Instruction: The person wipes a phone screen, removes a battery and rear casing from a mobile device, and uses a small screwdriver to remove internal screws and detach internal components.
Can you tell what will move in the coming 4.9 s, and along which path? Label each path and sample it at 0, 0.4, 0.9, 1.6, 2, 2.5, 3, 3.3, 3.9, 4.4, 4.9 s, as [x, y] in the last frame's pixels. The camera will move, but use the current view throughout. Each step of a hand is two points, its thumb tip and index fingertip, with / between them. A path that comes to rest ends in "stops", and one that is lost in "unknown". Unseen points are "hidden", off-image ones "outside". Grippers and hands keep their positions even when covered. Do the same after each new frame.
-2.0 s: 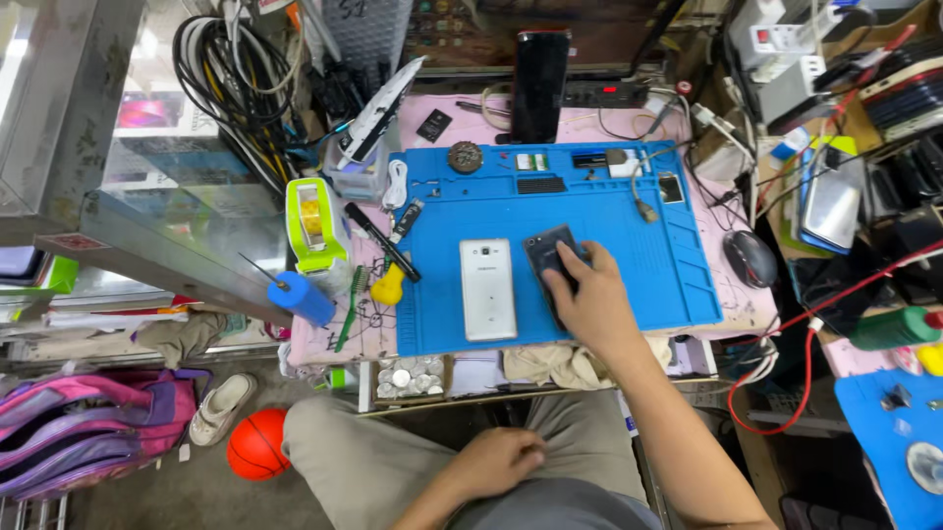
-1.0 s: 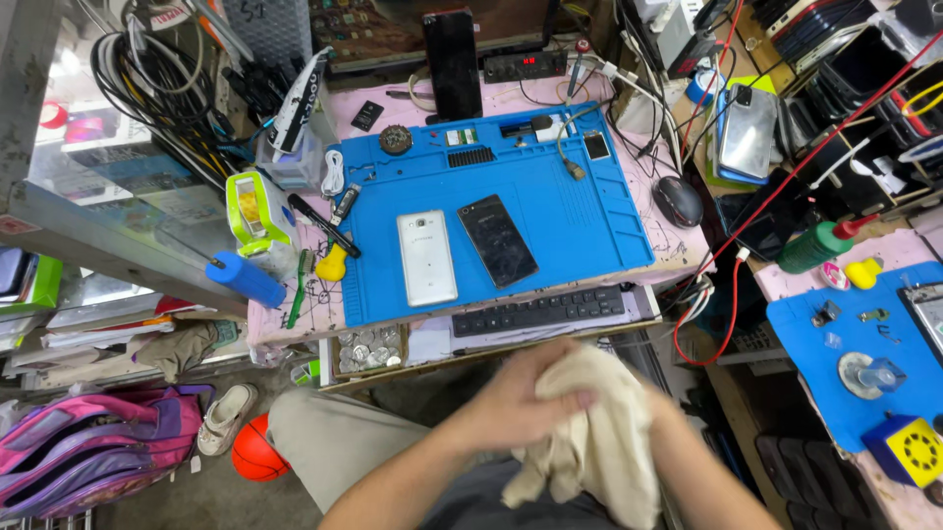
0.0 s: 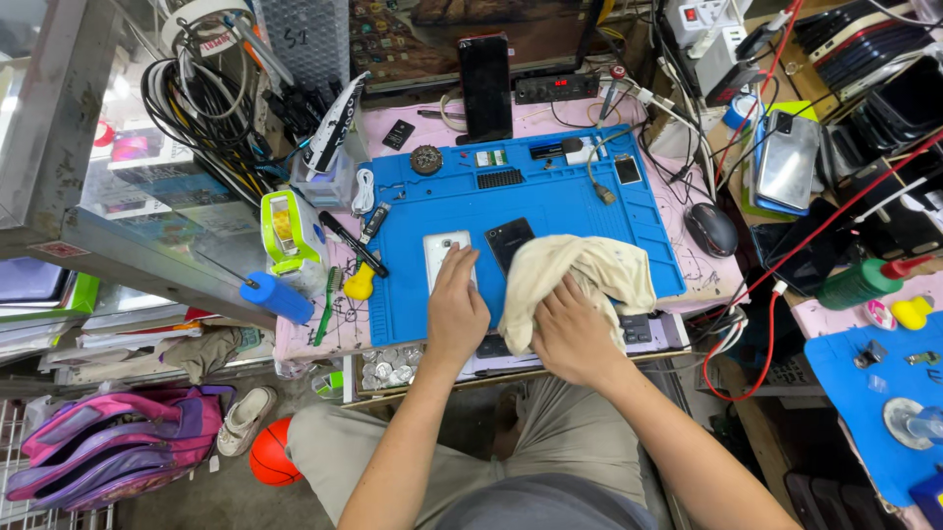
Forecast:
black smartphone: [511, 243] [511, 243] [511, 243] [502, 271] [540, 242] [576, 232] [599, 232] stops
white smartphone: [446, 259] [446, 259] [446, 259] [446, 259] [446, 259] [472, 262] [532, 236] [524, 234] [511, 238] [512, 233] [509, 243]
cream cloth: [572, 278] [567, 279] [556, 407] [398, 381] [405, 375] stops
left hand: [468, 284]/[475, 251] [464, 284]/[468, 252] [556, 442]/[542, 353] [422, 383]/[416, 369] [433, 353]/[428, 332] [486, 282]/[435, 227] [534, 260]/[506, 191] [509, 234]/[501, 195] [507, 245]/[486, 212] [509, 245]/[492, 213] [507, 241]/[487, 225]
right hand: [529, 329]/[530, 294] [519, 313]/[516, 302] [571, 389]/[556, 366] [498, 311]/[543, 251] [535, 271]/[552, 233] [560, 265]/[594, 227] [538, 274]/[530, 234] [542, 258]/[516, 229] [534, 270]/[514, 241] [533, 269]/[514, 242] [530, 277]/[510, 250]

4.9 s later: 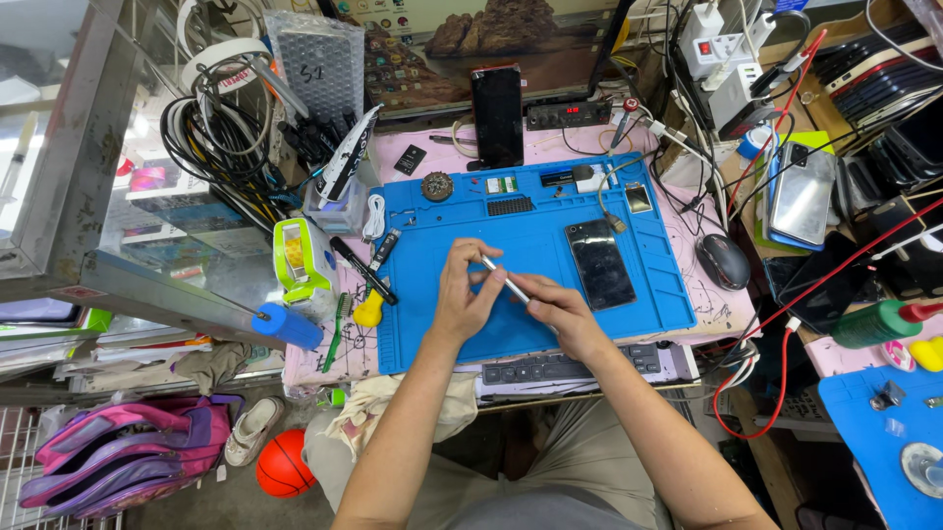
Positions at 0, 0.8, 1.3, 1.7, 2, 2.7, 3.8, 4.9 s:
white smartphone: [507, 281] [511, 273] [513, 266] [512, 271] [548, 262] [556, 263] [544, 262] [552, 257]
white phone back cover: hidden hidden [502, 275] [502, 283] [507, 299] [476, 278] [479, 252] [479, 252]
left hand: [507, 273]/[487, 257] [499, 264]/[491, 247] [502, 259]/[487, 249] [492, 264]/[482, 266] [471, 267]/[470, 266] [432, 264]/[432, 244] [553, 303]/[551, 264] [561, 301]/[564, 261]
right hand: [531, 307]/[511, 280] [526, 300]/[518, 270] [530, 296]/[519, 265] [529, 300]/[521, 271] [572, 267]/[543, 246] [585, 268]/[556, 234] [581, 270]/[548, 243] [576, 271]/[559, 239]

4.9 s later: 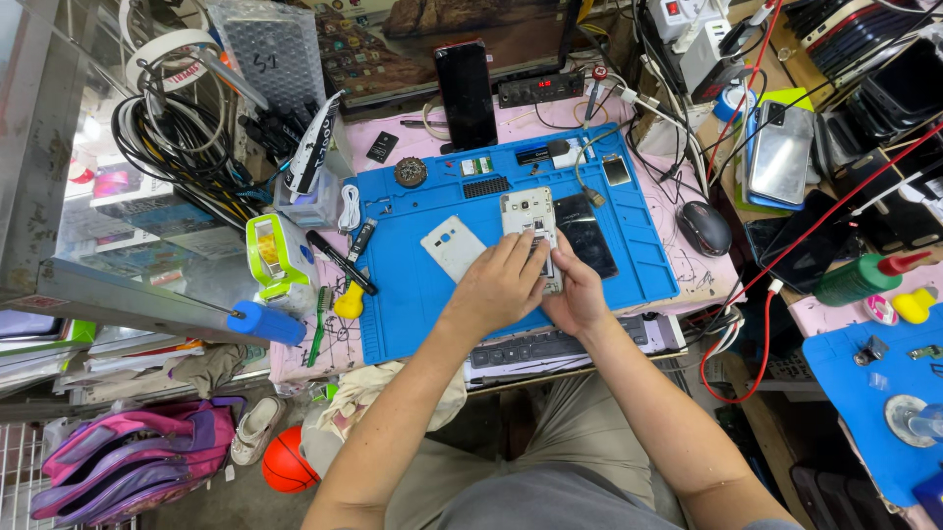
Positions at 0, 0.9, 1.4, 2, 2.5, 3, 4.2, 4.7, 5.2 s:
phone battery: [541, 261] [451, 259] stops
left hand: [542, 282]/[541, 242] [529, 256]/[538, 226] [530, 257]/[533, 247] [534, 250]/[529, 245] [532, 252]/[522, 246] [514, 173]/[511, 171] [531, 272]/[535, 251] stops

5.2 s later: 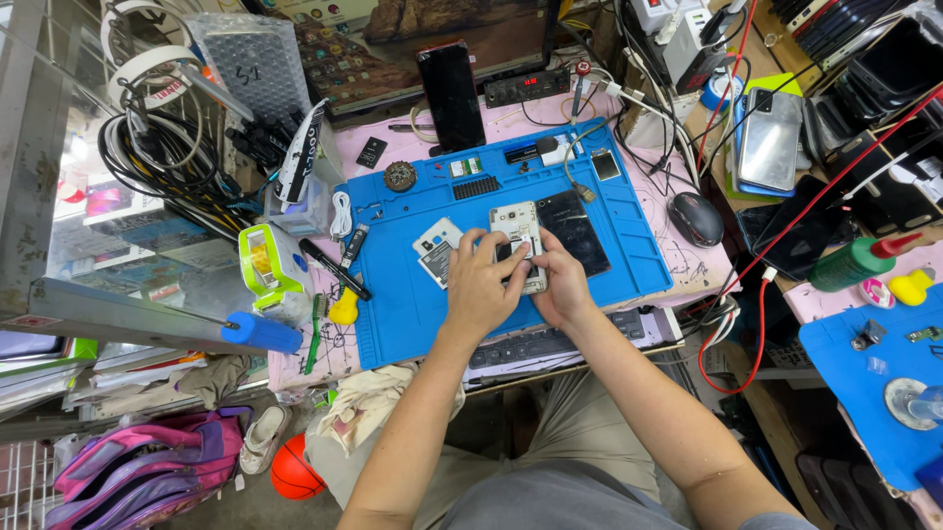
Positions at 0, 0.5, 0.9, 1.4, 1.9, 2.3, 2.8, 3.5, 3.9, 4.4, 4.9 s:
black smartphone: [573, 233] [573, 233] [573, 233] [573, 233] [573, 233] [573, 233] [573, 233] [595, 254] [593, 273] stops
white smartphone: [519, 247] [518, 245] [517, 244] [514, 249] [521, 244] [519, 244] [506, 249] [504, 265] stops
white phone back cover: [436, 237] [436, 237] [436, 237] [436, 237] [436, 237] [436, 237] [473, 269] [458, 290] [450, 293] [435, 299] [425, 302]
left hand: [524, 268]/[528, 248] [527, 265]/[530, 242] [521, 251]/[518, 232] [511, 250]/[510, 247] [525, 251]/[515, 247] [498, 163]/[493, 165] [480, 247]/[457, 217] [447, 270]/[451, 251] [430, 266]/[446, 257] [426, 267]/[440, 264] [429, 265]/[440, 264]
right hand: [538, 257]/[523, 222] [538, 255]/[525, 220] [540, 250]/[525, 217] [534, 253]/[517, 221] [538, 251]/[529, 215] [537, 249]/[531, 214] [526, 254]/[527, 219] [591, 271]/[608, 236] [578, 141]/[608, 100] [575, 87]/[584, 85] [577, 97]/[590, 88]

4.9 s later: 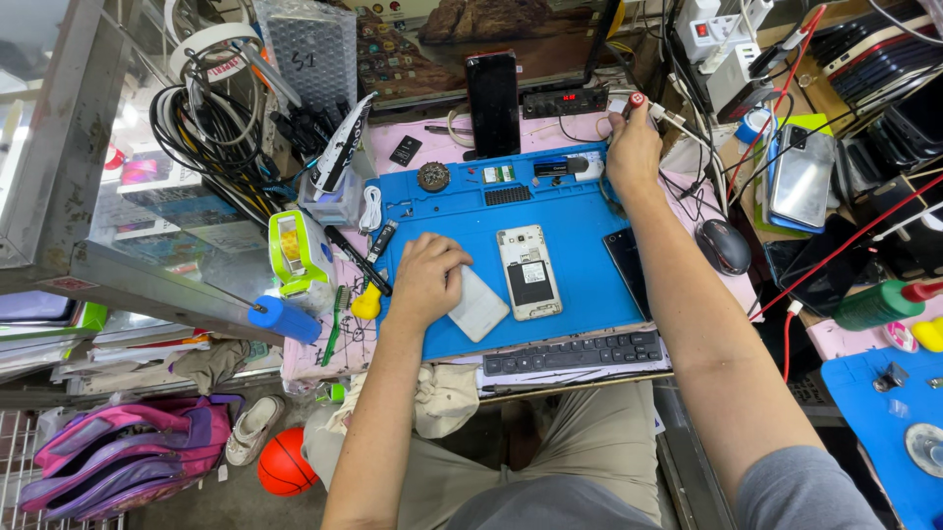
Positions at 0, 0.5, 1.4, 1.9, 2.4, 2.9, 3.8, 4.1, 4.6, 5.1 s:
white smartphone: [529, 272] [529, 272] [487, 254] [555, 293] [543, 288] [550, 286] [545, 287] [547, 286] [546, 286] [542, 292]
small red-capped screwdriver: [629, 113] [625, 178] [623, 267] [640, 265] [607, 273] [608, 268] [592, 274] [599, 256] [597, 263] [578, 274]
left hand: [456, 267]/[467, 266] [501, 297]/[497, 278] [459, 272]/[449, 245] [517, 318]/[541, 303] [542, 324]/[519, 278] [542, 328]/[521, 280] [544, 327]/[519, 281] [542, 327]/[518, 281] [542, 327]/[518, 281] [535, 337]/[513, 274]
right hand: [616, 116]/[628, 108] [610, 178]/[614, 176] [619, 257]/[620, 250] [634, 257]/[655, 240] [596, 277]/[622, 257] [597, 273]/[623, 252] [576, 278]/[594, 251] [589, 261]/[616, 230] [583, 266]/[610, 236] [559, 276]/[574, 265]

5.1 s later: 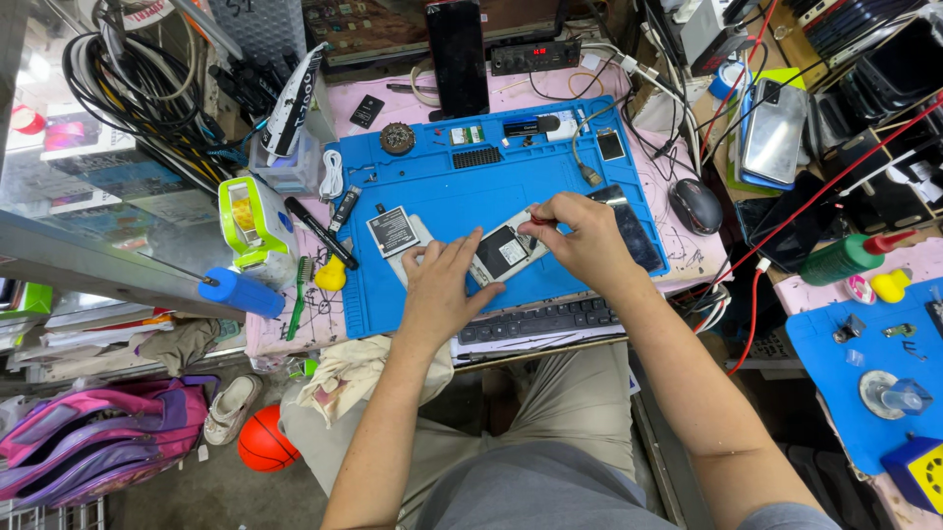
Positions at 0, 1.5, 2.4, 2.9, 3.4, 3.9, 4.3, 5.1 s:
white smartphone: [508, 247] [529, 239] [520, 239] [519, 234] [516, 244] [516, 244] [513, 245] [501, 248]
small red-capped screwdriver: [541, 222] [534, 222] [537, 239] [542, 234] [577, 221] [574, 218] [573, 217] [562, 226]
left hand: [503, 293]/[478, 229] [542, 246]/[532, 229] [533, 263]/[526, 253] [533, 254]/[529, 254] [470, 212]/[466, 211] [489, 235]/[481, 219] [509, 287]/[485, 233] [493, 292]/[467, 234]
right hand: [524, 229]/[539, 217] [534, 237]/[538, 209] [538, 241]/[520, 222] [545, 231]/[544, 220] [582, 215]/[581, 199] [580, 212]/[579, 198] [574, 209]/[577, 194] [567, 225]/[560, 212]

